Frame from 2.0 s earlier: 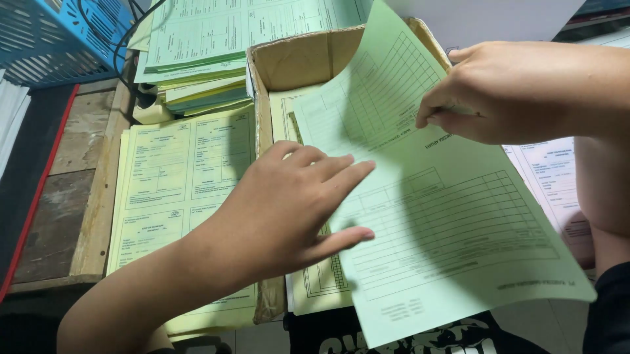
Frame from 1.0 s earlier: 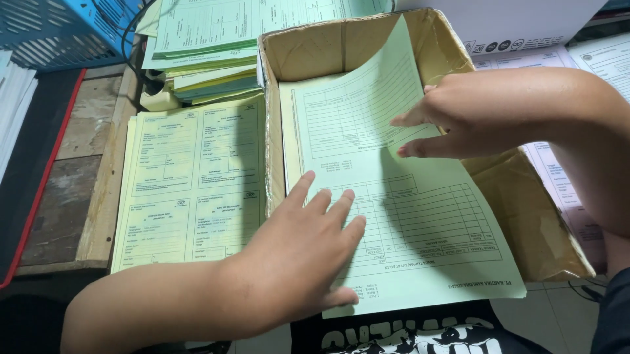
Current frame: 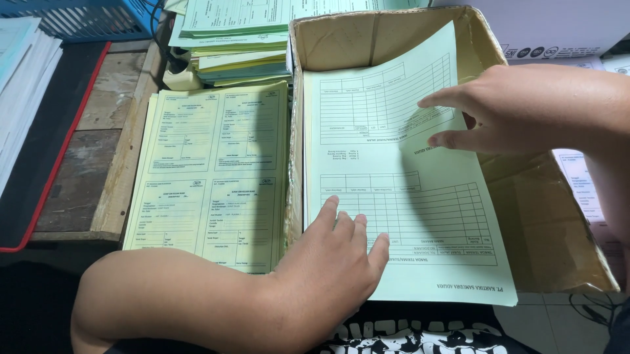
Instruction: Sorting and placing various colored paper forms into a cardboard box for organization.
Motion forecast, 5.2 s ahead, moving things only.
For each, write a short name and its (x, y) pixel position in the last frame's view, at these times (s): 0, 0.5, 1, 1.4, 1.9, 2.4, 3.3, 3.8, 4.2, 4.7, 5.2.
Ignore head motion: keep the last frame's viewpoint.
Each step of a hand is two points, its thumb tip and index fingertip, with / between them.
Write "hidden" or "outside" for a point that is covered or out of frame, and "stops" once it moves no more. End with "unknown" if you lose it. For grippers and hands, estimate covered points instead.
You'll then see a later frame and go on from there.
white form with two tables: (620, 63) (620, 63) (620, 63) (620, 63) (620, 63) (620, 63) (620, 63) (620, 63) (620, 63) outside outside
left hand: (340, 296)/(385, 236) (343, 299)/(377, 230) (382, 243)/(372, 164) (345, 161)/(326, 87) (351, 157)/(334, 90) (351, 153)/(335, 97) (335, 150)/(313, 126) (381, 188)/(382, 129) (429, 232)/(445, 176) (403, 228)/(421, 174) (393, 225)/(407, 171)
right hand: (434, 147)/(427, 104) (459, 99)/(459, 55) (475, 76)/(497, 22) (461, 108)/(472, 58) (456, 116)/(462, 68) (459, 114)/(468, 66) (564, 175)/(548, 103) outside outside outside outside

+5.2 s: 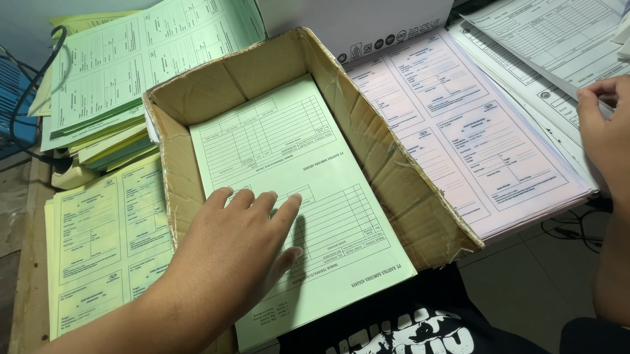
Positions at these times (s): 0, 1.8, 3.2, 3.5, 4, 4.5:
white form with two tables: (571, 49) (479, 73) (261, 214) (267, 212) (261, 212) (268, 201)
left hand: (295, 254)/(291, 198) (259, 243)/(256, 190) (234, 245)/(228, 231) (219, 251)/(241, 246) (237, 331)/(238, 236) (289, 334)/(292, 238)
right hand: (586, 91)/(590, 93) (444, 43)/(442, 56) (280, 247)/(203, 211) (310, 287)/(215, 198) (326, 210)/(266, 122) (295, 197)/(263, 136)

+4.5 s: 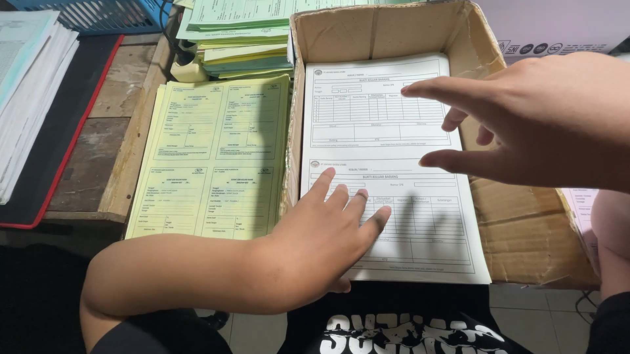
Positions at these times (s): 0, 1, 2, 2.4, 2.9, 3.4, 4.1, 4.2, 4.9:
white form with two tables: (386, 160) (386, 158) (385, 155) (388, 157) (390, 148) stops
pink four-panel form: (583, 206) (583, 206) (583, 206) (583, 206) (583, 206) (583, 206) outside outside outside
left hand: (347, 290)/(386, 205) (348, 290)/(371, 213) (348, 291)/(376, 213) (348, 292)/(378, 212) (347, 292)/(377, 214) (353, 296)/(378, 211) outside outside (610, 171)/(582, 173)
right hand: (428, 165)/(412, 95) (456, 79)/(479, 33) (447, 115)/(455, 53) (452, 113)/(462, 48) (498, 124)/(478, 35) (559, 290)/(544, 180) outside outside outside

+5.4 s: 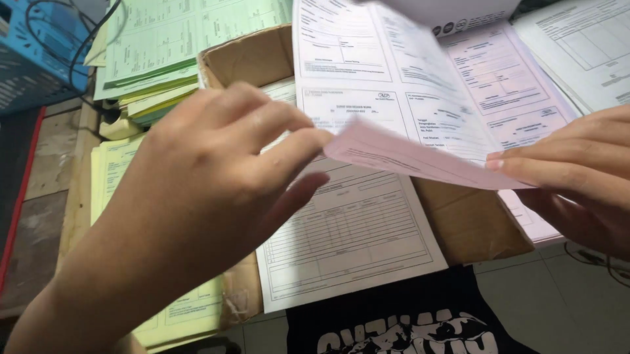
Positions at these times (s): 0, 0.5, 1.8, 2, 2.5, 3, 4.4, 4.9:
pink four-panel form: (404, 98) (315, 150) (319, 162) (323, 160) (322, 167) stops
yellow four-panel form: (116, 177) (116, 177) (116, 177) (116, 177) (116, 177) (116, 177) (116, 177) (11, 247)
left hand: (331, 165)/(314, 153) (252, 273)/(246, 294) (294, 317)/(292, 323) (303, 339)/(310, 327) (294, 187)/(301, 178) (250, 81)/(246, 63) (206, 283)/(182, 237) (92, 295)/(107, 248)
right hand: (503, 185)/(490, 163) (400, 226)/(383, 209) (396, 270)/(361, 228) (411, 286)/(382, 244) (377, 187)/(348, 156) (326, 82)/(323, 66) (205, 158)/(224, 151) (222, 174)/(156, 122)

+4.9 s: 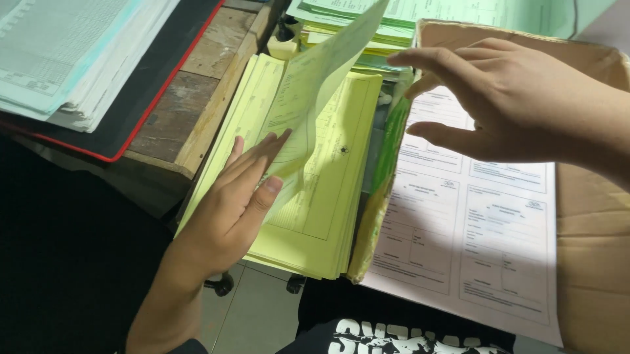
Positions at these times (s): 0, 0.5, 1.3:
yellow four-panel form: (310, 113) (482, 126) (492, 175)
left hand: (280, 184)/(295, 149) (497, 228)/(511, 167) (473, 270)/(519, 245)
right hand: (418, 139)/(394, 60) (595, 104)/(548, 65) (598, 140)/(584, 128)

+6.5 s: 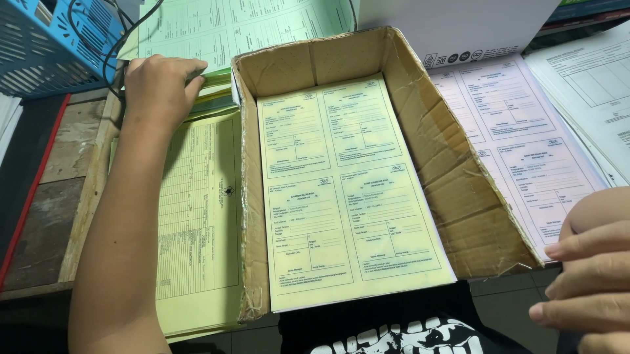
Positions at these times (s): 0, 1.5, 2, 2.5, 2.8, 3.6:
green four-panel form: (236, 28) (259, 24) (263, 55) (284, 74) (322, 113) (407, 175)
left hand: (202, 83)/(204, 65) (243, 67)/(248, 51) (279, 105)/(290, 78) (309, 139)/(314, 123) (345, 187)/(360, 177) (348, 325)/(385, 219)

